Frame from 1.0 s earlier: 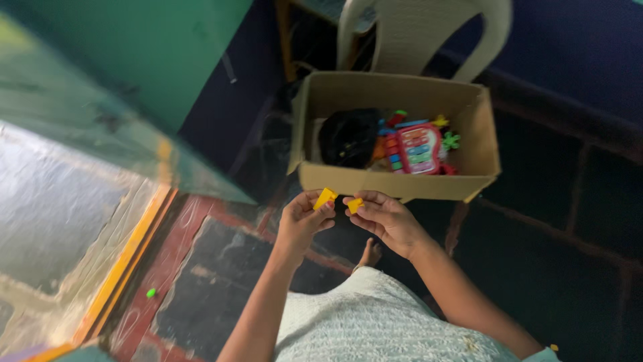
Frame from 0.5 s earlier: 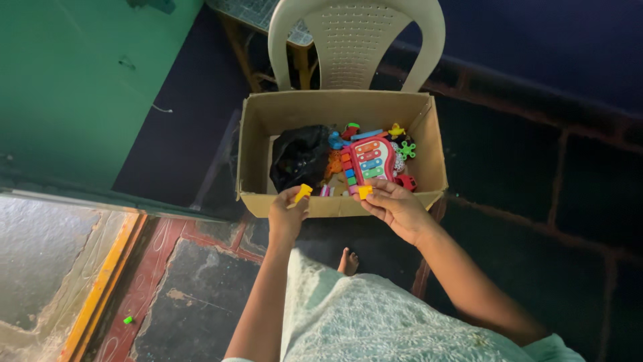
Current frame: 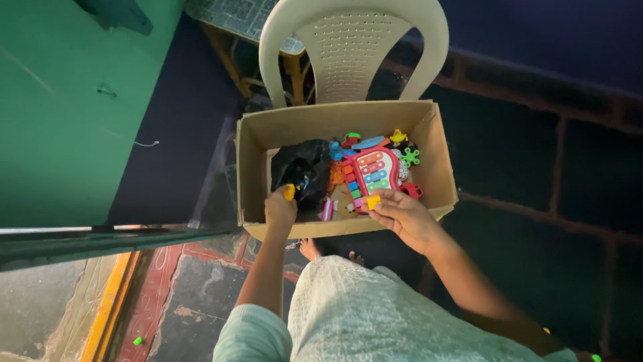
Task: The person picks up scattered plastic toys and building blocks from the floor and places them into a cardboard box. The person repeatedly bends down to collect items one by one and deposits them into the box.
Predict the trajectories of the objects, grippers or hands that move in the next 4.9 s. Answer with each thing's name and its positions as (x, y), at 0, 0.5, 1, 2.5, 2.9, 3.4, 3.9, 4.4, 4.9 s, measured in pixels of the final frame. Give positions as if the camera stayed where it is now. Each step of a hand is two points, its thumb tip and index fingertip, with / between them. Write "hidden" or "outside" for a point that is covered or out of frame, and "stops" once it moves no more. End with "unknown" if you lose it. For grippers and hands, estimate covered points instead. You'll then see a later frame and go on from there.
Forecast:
small yellow building block: (373, 202) (342, 181) (312, 205) hidden hidden hidden hidden hidden hidden
left hand: (292, 198)/(287, 185) (284, 201)/(286, 191) (260, 208)/(258, 202) (249, 298)/(236, 286) outside outside outside outside outside
right hand: (381, 203)/(375, 193) (349, 182)/(343, 174) (321, 205)/(314, 199) (298, 259)/(290, 256) (271, 318)/(265, 318) outside outside outside outside

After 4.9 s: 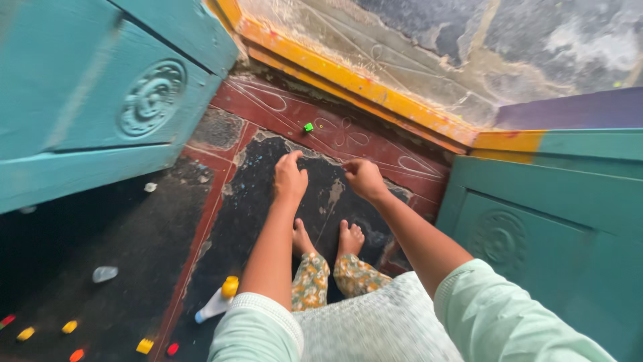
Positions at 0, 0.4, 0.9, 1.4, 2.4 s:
small green building block: (308, 127) (312, 131) (316, 170) (372, 220) hidden
left hand: (305, 171)/(300, 154) (305, 138)/(305, 120) (313, 175)/(315, 162) (364, 224)/(365, 197) unknown
right hand: (349, 174)/(346, 166) (316, 147)/(309, 131) (320, 180)/(321, 175) (375, 215)/(363, 196) outside

